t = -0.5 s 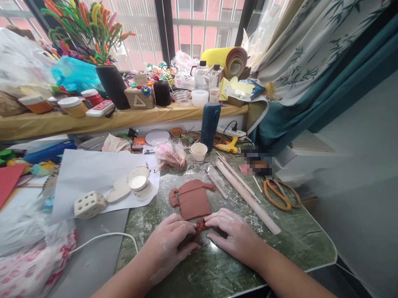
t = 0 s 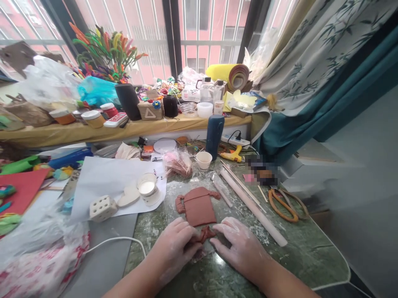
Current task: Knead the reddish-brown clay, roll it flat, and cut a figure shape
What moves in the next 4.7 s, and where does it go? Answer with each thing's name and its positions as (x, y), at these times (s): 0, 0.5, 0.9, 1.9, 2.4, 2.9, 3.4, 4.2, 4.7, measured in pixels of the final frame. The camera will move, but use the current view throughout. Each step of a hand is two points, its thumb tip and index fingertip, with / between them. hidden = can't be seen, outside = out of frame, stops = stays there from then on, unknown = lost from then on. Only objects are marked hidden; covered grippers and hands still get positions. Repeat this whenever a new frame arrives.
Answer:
small reddish-brown clay scraps: (205, 235) (205, 236) (206, 232) (191, 224) (182, 219) (175, 214) hidden hidden hidden
left hand: (199, 243)/(197, 246) (184, 231)/(175, 245) (186, 247)/(183, 248) (195, 240)/(217, 237) (172, 205)/(191, 208) (170, 195)/(184, 204) (181, 197)/(177, 194) (170, 197)/(171, 195) (186, 211)/(188, 195)
right hand: (215, 240)/(212, 233) (197, 242)/(213, 241) (202, 234)/(212, 238) (189, 244)/(185, 244) (207, 254)/(200, 280) unknown

